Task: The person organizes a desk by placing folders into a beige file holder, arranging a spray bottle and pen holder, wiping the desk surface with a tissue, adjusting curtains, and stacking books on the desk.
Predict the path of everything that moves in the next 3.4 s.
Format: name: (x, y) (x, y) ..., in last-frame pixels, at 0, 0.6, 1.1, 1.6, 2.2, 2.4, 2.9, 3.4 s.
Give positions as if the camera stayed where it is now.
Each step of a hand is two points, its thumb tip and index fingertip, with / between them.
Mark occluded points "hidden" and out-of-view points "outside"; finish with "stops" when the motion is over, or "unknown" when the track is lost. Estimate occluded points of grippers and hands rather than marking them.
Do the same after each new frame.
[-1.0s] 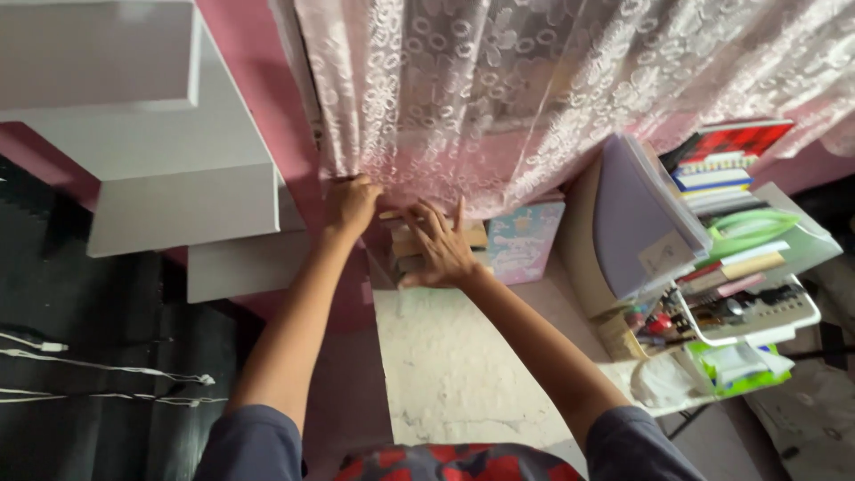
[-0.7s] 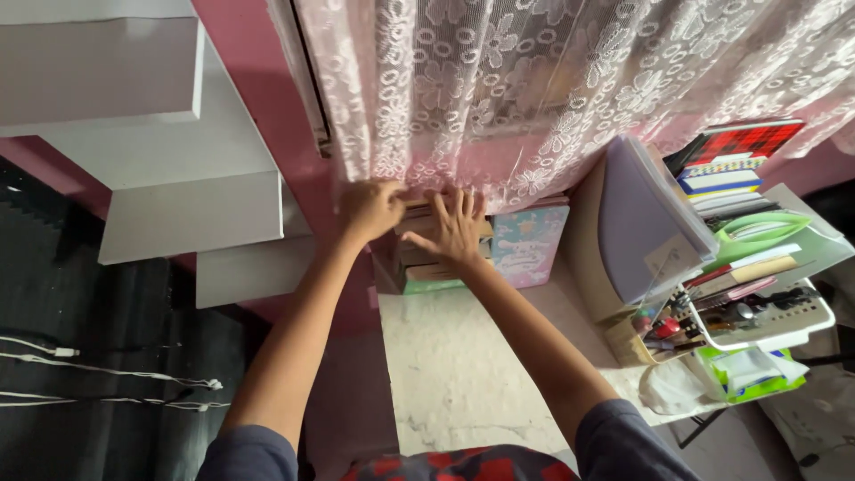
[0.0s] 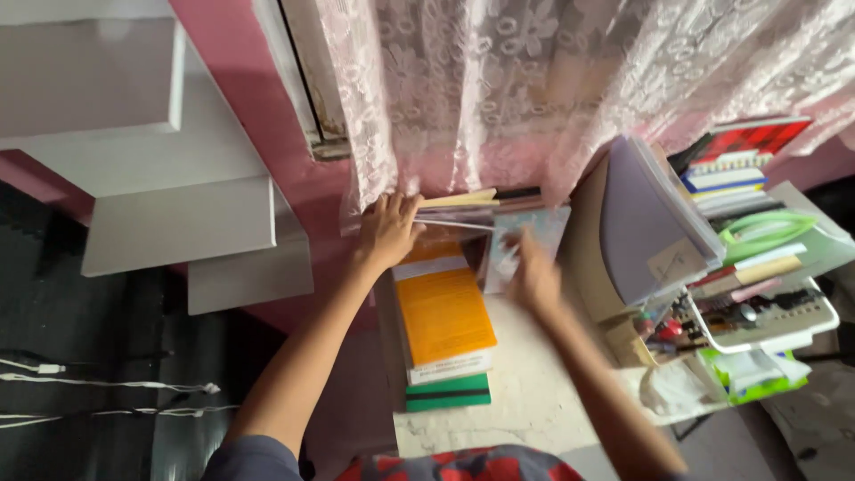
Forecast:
stack of books: (441, 305) (450, 310) (442, 319) (442, 334) (447, 385) (468, 406) (476, 362) (472, 290)
left hand: (423, 229)/(418, 199) (423, 299)/(438, 294) (418, 384)/(424, 366) (425, 346)/(409, 349) (430, 392)/(412, 386) (432, 388)/(425, 384) (430, 326)/(436, 379) (398, 260)/(432, 320)
right hand: (490, 273)/(505, 250) (443, 424)/(443, 361) (527, 348)/(526, 357) (477, 337)/(468, 339) (497, 421)/(501, 384) (520, 419)/(513, 424) (527, 329)/(535, 361) (528, 298)/(498, 286)

